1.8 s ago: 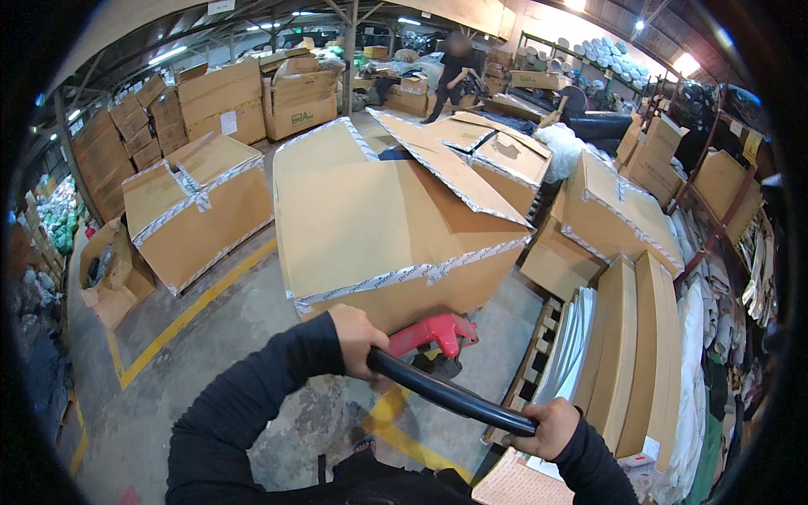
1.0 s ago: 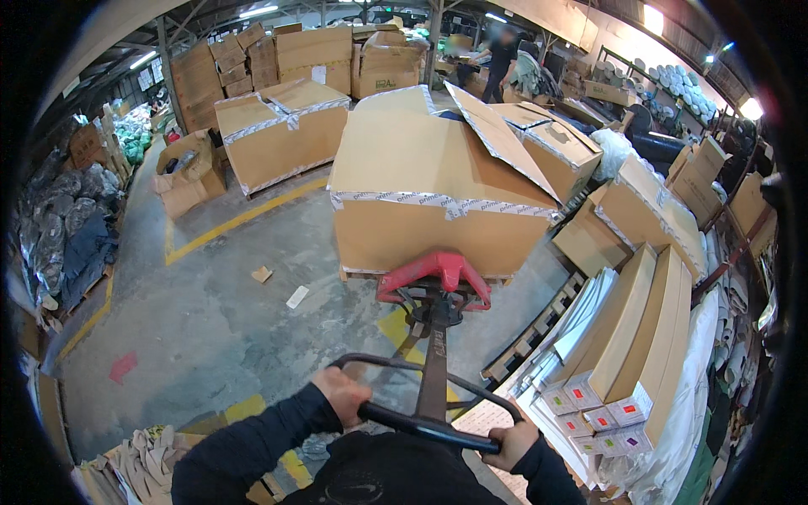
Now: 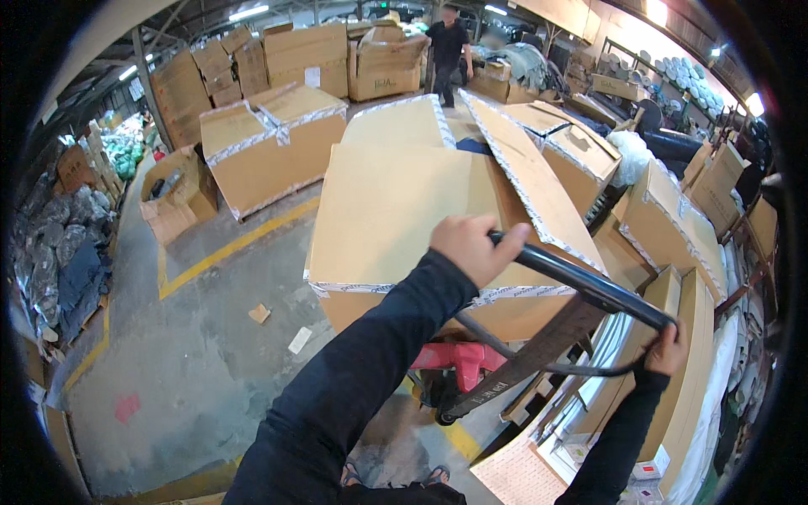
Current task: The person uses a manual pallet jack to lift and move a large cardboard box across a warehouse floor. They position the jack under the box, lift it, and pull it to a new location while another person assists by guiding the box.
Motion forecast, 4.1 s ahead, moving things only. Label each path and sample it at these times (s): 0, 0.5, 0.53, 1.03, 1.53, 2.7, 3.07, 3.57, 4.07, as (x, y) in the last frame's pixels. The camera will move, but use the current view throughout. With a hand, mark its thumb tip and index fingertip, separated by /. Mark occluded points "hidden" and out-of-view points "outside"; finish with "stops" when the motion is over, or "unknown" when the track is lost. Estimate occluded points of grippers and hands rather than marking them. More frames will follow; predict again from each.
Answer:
red manual pallet jack: (465, 366) (455, 326) (457, 325) (489, 308) (546, 266) (539, 171) (521, 177) (503, 139) (485, 129)
large cardboard box with raised flap: (436, 215) (419, 202) (421, 201) (450, 197) (531, 184) (499, 125) (503, 138) (485, 109) (468, 101)
left hand: (521, 229)/(488, 243) (545, 201)/(516, 210) (547, 199)/(518, 208) (562, 178)/(537, 189) (541, 130)/(526, 140) (538, 136)/(535, 128) (511, 86)/(502, 88) (472, 60)/(466, 62) (448, 46)/(444, 44)
right hand: (671, 318)/(663, 320) (683, 357)/(675, 360) (684, 355)/(675, 359) (692, 272)/(676, 281) (656, 205)/(651, 210) unknown

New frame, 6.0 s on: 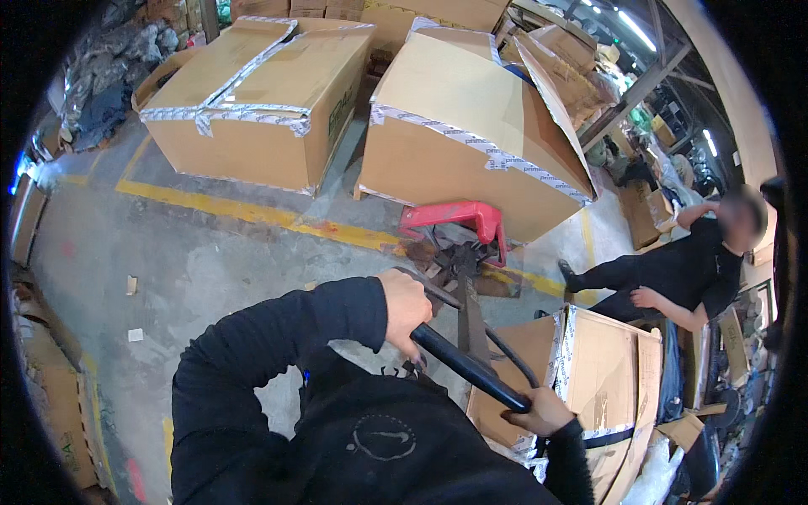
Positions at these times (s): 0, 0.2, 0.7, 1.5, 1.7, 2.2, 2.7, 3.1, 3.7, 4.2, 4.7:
red manual pallet jack: (467, 240) (431, 223) (381, 220) (306, 315) (273, 353) (269, 472) outside (288, 393) (368, 332) (507, 318) (508, 238)
large cardboard box with raised flap: (470, 136) (433, 119) (382, 120) (317, 182) (276, 212) (244, 420) outside (281, 198) (361, 178) (535, 219) (477, 123)
left hand: (423, 356)/(410, 326) (354, 315)/(355, 306) (284, 251)/(291, 248) (238, 473)/(239, 457) (201, 468)/(196, 451) outside outside (359, 243)/(335, 235) (489, 189)/(490, 171) (521, 125)/(518, 110) (549, 114)/(543, 106)
right hand: (511, 418)/(520, 409) (442, 410)/(453, 401) (317, 342)/(332, 343) outside outside outside outside (566, 489)/(577, 477) (624, 421)/(631, 415) (648, 287)/(652, 302) (664, 219)/(657, 225)

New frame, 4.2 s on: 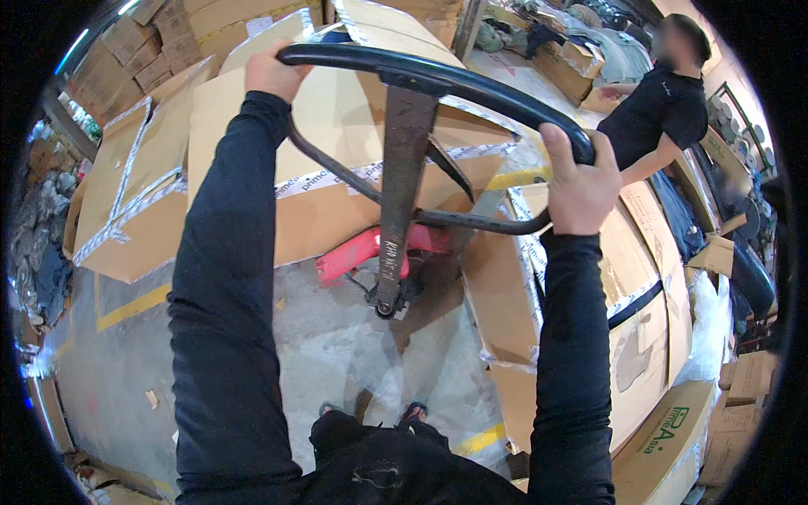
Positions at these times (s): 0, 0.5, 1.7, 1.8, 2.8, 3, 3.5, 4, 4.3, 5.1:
red manual pallet jack: (389, 259) (371, 171) (395, 85) (396, 81) (266, 133) (246, 163) (232, 184) (250, 238) (248, 272) (284, 253)
large cardboard box with raised flap: (353, 139) (278, 82) (341, 24) (347, 23) (208, 81) (206, 97) (199, 115) (187, 153) (180, 182) (218, 133)
left hand: (309, 62)/(298, 52) (352, 30)/(341, 27) (490, 28)/(461, 6) (480, 33)/(455, 11) (243, 195)/(249, 182) (210, 221)/(213, 217) (184, 303)/(190, 293) (258, 449)/(261, 429) (289, 460)/(287, 444) (198, 179)/(188, 194)
right hand: (544, 125)/(572, 142) (546, 46)/(547, 58) outside outside (348, 257)/(378, 251) (260, 296)/(279, 293) (264, 386)/(272, 382) (401, 460)/(406, 458) (379, 479)/(400, 448) (489, 199)/(499, 194)

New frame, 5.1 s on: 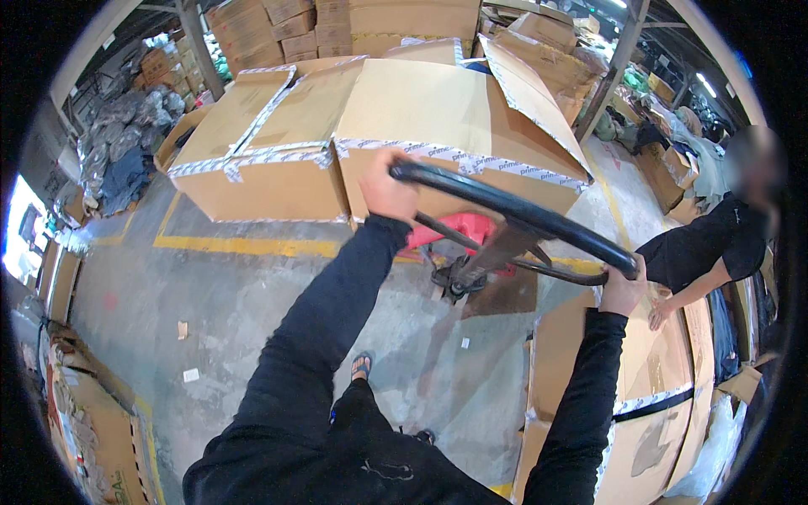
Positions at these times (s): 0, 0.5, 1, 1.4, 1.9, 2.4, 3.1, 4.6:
red manual pallet jack: (465, 250) (459, 157) (476, 157) (535, 151) (520, 175) (485, 187) (497, 169) (428, 430)
large cardboard box with raised flap: (452, 133) (435, 126) (433, 137) (463, 153) (452, 164) (431, 139) (451, 144) (451, 144)
left hand: (416, 158)/(402, 165) (502, 73)/(500, 70) (514, 79)/(509, 77) (465, 78)/(462, 76) (449, 78)/(442, 77) (498, 83)/(490, 81) (492, 81)/(485, 79) outside
right hand: (611, 266)/(619, 264) (570, 129)/(579, 138) (598, 150)/(601, 156) (600, 131)/(618, 115) (565, 142)/(566, 102) (606, 124)/(599, 98) (590, 115)/(590, 99) outside

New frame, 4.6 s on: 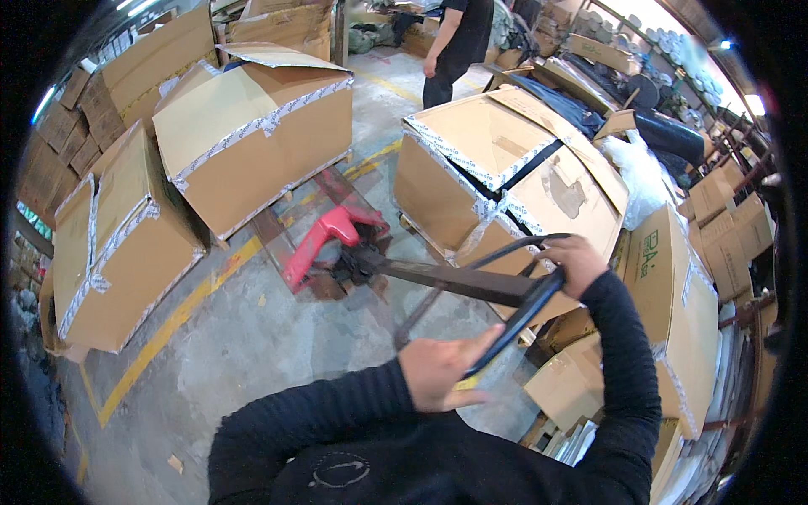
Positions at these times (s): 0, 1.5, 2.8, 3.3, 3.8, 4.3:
red manual pallet jack: (346, 240) (146, 489) hidden hidden hidden hidden
left hand: (484, 396)/(488, 329) (140, 490)/(150, 490) unknown
right hand: (555, 280)/(546, 263) outside unknown

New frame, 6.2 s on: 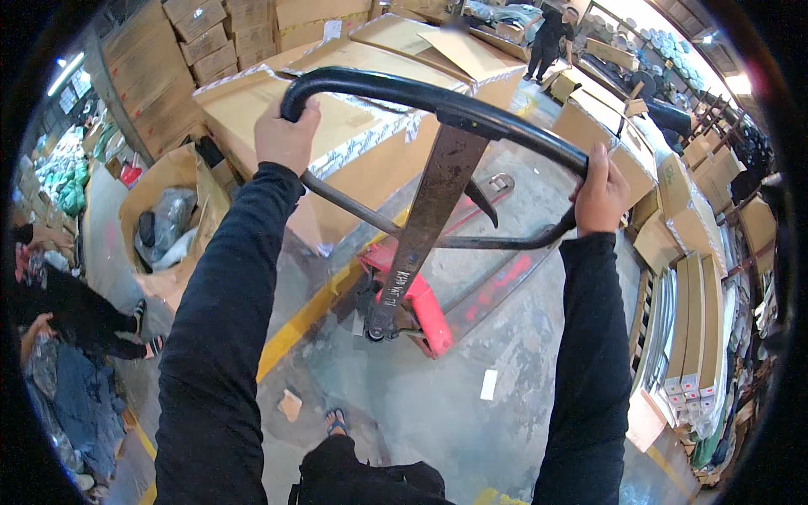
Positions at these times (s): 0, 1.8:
red manual pallet jack: (417, 297) (596, 148)
left hand: (316, 97)/(307, 101) (619, 98)/(618, 100)
right hand: (595, 137)/(579, 164) (674, 141)/(683, 144)

